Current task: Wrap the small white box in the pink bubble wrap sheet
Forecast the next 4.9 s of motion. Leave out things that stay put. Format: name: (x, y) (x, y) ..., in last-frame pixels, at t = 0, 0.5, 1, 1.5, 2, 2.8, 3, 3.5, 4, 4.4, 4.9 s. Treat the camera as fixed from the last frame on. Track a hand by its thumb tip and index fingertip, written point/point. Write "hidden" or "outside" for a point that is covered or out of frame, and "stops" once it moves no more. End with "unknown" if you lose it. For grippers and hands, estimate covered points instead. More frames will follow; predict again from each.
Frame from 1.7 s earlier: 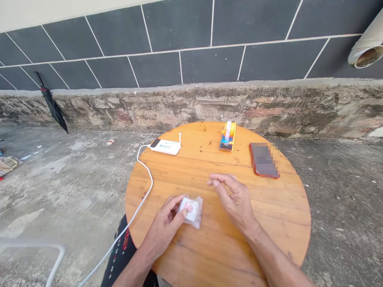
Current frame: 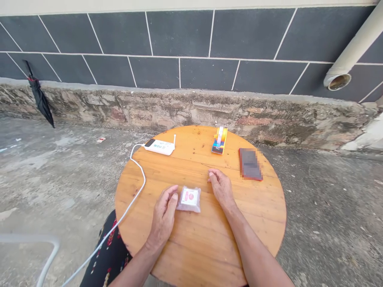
small white box: (190, 199) (190, 199) (190, 199) (190, 199) (190, 199) (190, 199) (190, 199) (188, 199) (187, 198) (186, 199) (183, 207)
left hand: (175, 194)/(178, 187) (174, 193)/(177, 188) (171, 192)/(175, 187) (173, 194)/(178, 189) (176, 197)/(180, 191) (183, 201)/(185, 189) (183, 200)/(185, 189) (183, 200)/(185, 189) (183, 200)/(186, 191) (183, 201)/(186, 191) (184, 206)/(187, 192)
right hand: (210, 172)/(207, 172) (210, 175)/(206, 173) (209, 176)/(205, 173) (209, 175)/(205, 173) (209, 176)/(205, 175) (201, 179)/(200, 179) (199, 180)/(198, 183) (199, 184)/(198, 183) (192, 190)/(190, 191) (194, 186)/(193, 191) (201, 179)/(200, 184)

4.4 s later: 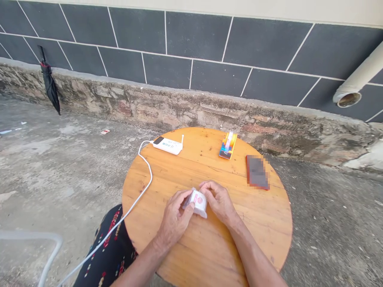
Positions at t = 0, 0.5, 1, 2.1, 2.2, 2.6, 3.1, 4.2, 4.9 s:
small white box: (198, 202) (197, 209) (196, 214) (192, 226) (193, 226) (193, 218) (195, 204) stops
pink bubble wrap sheet: (199, 204) (199, 206) (201, 205) (198, 214) (199, 213) (197, 208) (198, 201) (200, 187) (202, 184)
left hand: (192, 203)/(195, 193) (193, 208)/(196, 194) (195, 220)/(198, 196) (200, 194)/(200, 194) (205, 193)/(203, 195) (201, 185)/(197, 191) (197, 177)/(195, 185) (181, 176)/(182, 179) (190, 181)/(192, 175)
right hand: (204, 188)/(202, 194) (212, 183)/(210, 187) (222, 177)/(220, 181) (227, 174)/(222, 178) (226, 174)/(222, 177) (233, 173)/(226, 175) (206, 191)/(213, 169) (225, 183)/(225, 172) (221, 182)/(219, 173)

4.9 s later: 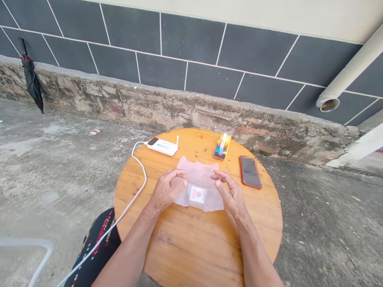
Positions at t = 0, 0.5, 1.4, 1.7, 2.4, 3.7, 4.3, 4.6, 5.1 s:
small white box: (197, 196) (197, 196) (198, 196) (201, 193) (239, 208) stops
pink bubble wrap sheet: (197, 185) (194, 194) (189, 198) (189, 195) (190, 201) stops
left hand: (185, 182)/(187, 176) (188, 203)/(189, 210) (189, 211)/(187, 219) (195, 225)/(195, 220) (198, 237)/(195, 221) (188, 215)/(190, 211) (190, 218)/(192, 195) (187, 212)/(189, 191) (187, 208)/(190, 193)
right hand: (216, 182)/(214, 173) (213, 187)/(208, 203) (204, 204)/(199, 183) (204, 200)/(201, 182) (242, 214)/(245, 197) (203, 202)/(209, 189) (204, 204)/(212, 189) (202, 204)/(212, 189) (207, 201)/(211, 189)

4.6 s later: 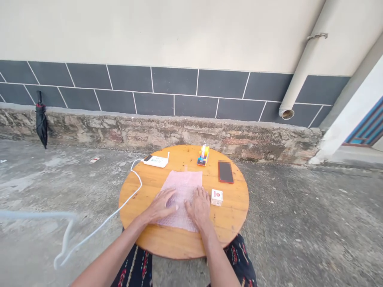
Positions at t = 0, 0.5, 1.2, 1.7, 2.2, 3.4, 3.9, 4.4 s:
small white box: (217, 198) (217, 198) (217, 198) (217, 198) (217, 198) (214, 198) (165, 184) (186, 197)
right hand: (188, 201)/(195, 189) (191, 197)/(194, 189) (192, 201)/(196, 190) (192, 207)/(191, 197) (199, 194)/(199, 185) (217, 202)/(213, 189) (166, 185)/(170, 180) (188, 200)/(187, 192)

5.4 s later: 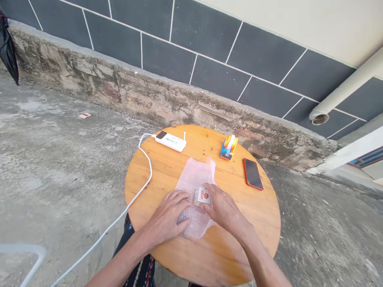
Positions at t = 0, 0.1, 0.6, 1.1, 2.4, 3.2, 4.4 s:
pink bubble wrap sheet: (195, 196) (195, 196) (195, 196) (195, 196) (202, 192) (203, 188) (199, 198)
left hand: (185, 220)/(193, 208) (185, 219)/(193, 208) (184, 220)/(192, 209) (184, 220)/(191, 211) (188, 215)/(192, 218) (197, 199)/(197, 201) (179, 229)/(189, 230)
right hand: (206, 204)/(202, 189) (206, 203)/(202, 191) (206, 205)/(202, 194) (206, 207)/(205, 190) (209, 238)/(209, 215) (217, 203)/(216, 209) (208, 212)/(202, 196)

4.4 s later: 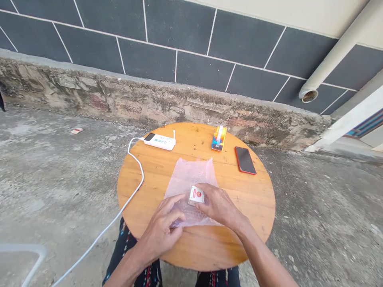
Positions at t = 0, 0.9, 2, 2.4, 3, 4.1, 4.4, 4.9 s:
small white box: (196, 196) (195, 194) (197, 206) (197, 207) (195, 205) (194, 205) stops
left hand: (174, 223)/(183, 223) (187, 199)/(188, 201) (190, 203)/(190, 201) (191, 203)/(192, 195) (178, 203)/(178, 208) (174, 208)/(169, 216) (175, 206)/(170, 216) (177, 200)/(171, 205)
right hand: (201, 203)/(194, 189) (212, 208)/(211, 203) (217, 206)/(219, 207) (235, 210)/(231, 203) (201, 218)/(193, 207) (199, 216)/(193, 206) stops

